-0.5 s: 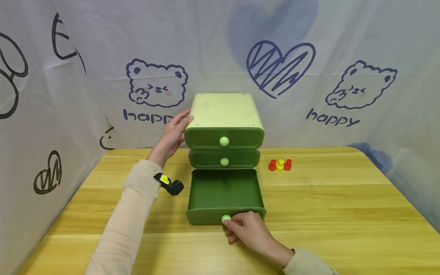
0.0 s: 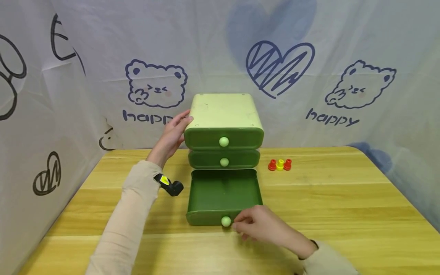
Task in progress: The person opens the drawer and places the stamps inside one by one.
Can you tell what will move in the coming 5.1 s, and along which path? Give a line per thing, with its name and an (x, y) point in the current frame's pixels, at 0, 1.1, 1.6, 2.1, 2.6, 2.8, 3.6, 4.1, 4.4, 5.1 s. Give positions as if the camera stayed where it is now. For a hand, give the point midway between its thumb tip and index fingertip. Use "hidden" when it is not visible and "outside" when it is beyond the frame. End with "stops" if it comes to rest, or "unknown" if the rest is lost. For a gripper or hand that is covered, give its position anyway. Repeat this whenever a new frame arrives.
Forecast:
red stamp: (287, 165) (287, 165) (287, 165) (289, 164) (286, 159) (283, 161) (264, 170) (246, 176) (232, 180) (217, 189)
right hand: (230, 220) (287, 153) (283, 159) (283, 160) (280, 156) (277, 157) (259, 168) (242, 174) (228, 179) (214, 187)

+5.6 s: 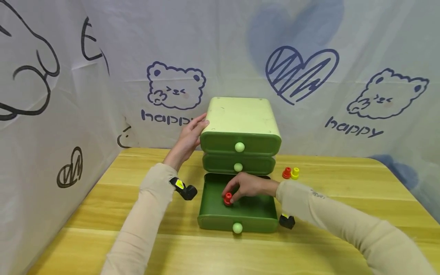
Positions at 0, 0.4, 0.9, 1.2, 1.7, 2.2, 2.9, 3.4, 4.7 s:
yellow stamp: (295, 173) (295, 173) (295, 173) (295, 173) (295, 173) (295, 173) (296, 173) (296, 173) (286, 177)
right hand: (226, 196) (225, 197) (231, 193) (241, 188) (275, 173) (294, 165) (290, 169) (289, 171) (280, 175)

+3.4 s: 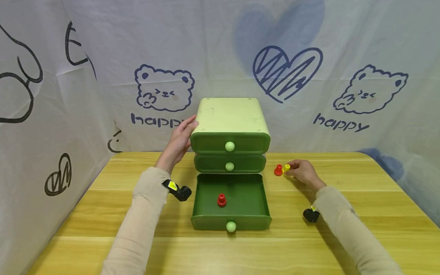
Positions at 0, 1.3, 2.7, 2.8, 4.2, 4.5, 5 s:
yellow stamp: (286, 170) (276, 175) (247, 191) (243, 193) (232, 199) stops
right hand: (281, 168) (271, 172) (243, 190) (241, 191) (229, 196) (229, 196) (234, 192)

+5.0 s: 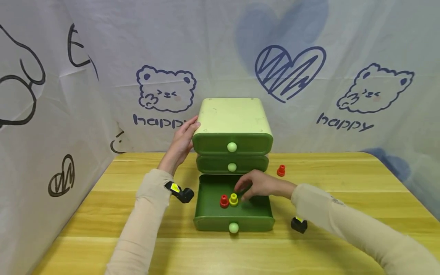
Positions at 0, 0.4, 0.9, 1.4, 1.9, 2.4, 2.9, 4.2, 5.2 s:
red stamp: (281, 170) (281, 170) (281, 170) (281, 170) (281, 170) (280, 171) (281, 170) (280, 177) (268, 183)
right hand: (236, 192) (248, 184) (270, 171) (279, 163) (278, 163) (276, 166) (276, 167) (275, 173) (264, 181)

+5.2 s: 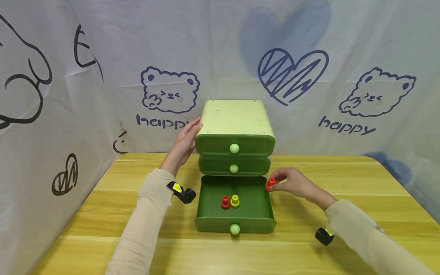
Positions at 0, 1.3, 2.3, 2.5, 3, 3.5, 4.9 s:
red stamp: (270, 184) (249, 199) (242, 200) stops
right hand: (266, 183) (247, 197) (241, 197) (240, 197) (242, 190) (241, 208) (231, 219)

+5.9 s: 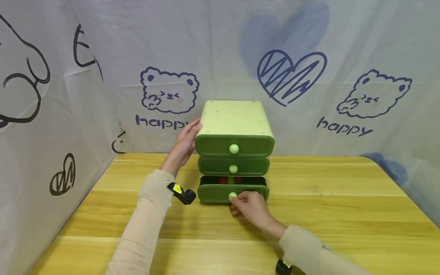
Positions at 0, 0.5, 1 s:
right hand: (228, 198) (229, 190) (229, 187)

